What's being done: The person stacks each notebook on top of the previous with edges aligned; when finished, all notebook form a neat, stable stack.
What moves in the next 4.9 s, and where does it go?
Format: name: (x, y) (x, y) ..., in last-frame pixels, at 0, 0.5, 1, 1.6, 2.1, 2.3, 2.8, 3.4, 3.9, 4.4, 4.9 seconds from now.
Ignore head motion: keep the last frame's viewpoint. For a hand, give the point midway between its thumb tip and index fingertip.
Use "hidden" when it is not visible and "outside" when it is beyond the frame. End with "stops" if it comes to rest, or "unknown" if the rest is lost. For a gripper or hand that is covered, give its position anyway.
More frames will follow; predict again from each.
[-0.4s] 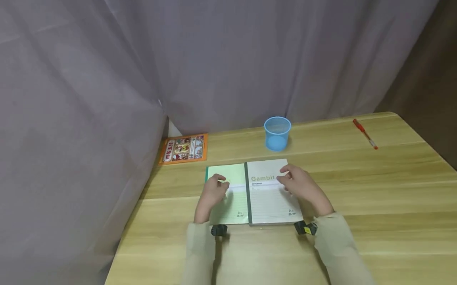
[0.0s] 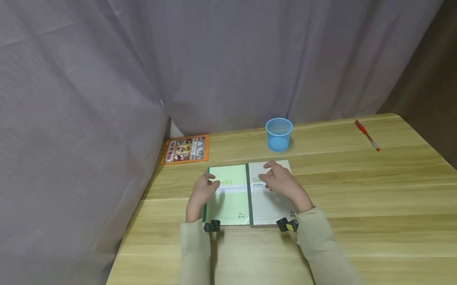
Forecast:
light green Gambit notebook: (228, 194) (228, 194) (228, 194) (227, 195) (224, 194) (223, 195) (221, 188) (228, 186) (237, 184) (246, 182) (255, 181)
left hand: (225, 179) (209, 181) (210, 185) (216, 191) (213, 190) (213, 189) (211, 183) (218, 181) (226, 180) (233, 176) (242, 177)
right hand: (270, 170) (255, 175) (245, 184) (248, 187) (251, 182) (252, 181) (250, 182) (255, 180) (264, 178) (273, 176) (282, 173)

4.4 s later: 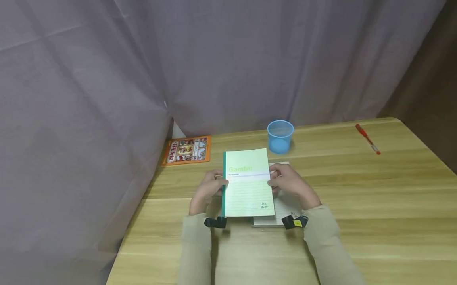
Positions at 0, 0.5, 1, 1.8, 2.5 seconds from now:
light green Gambit notebook: (247, 182) (256, 182) (263, 185) (273, 191) (273, 192)
left hand: (235, 177) (243, 178) (249, 180) (256, 182) (256, 184)
right hand: (274, 177) (283, 174) (291, 177) (299, 184) (300, 185)

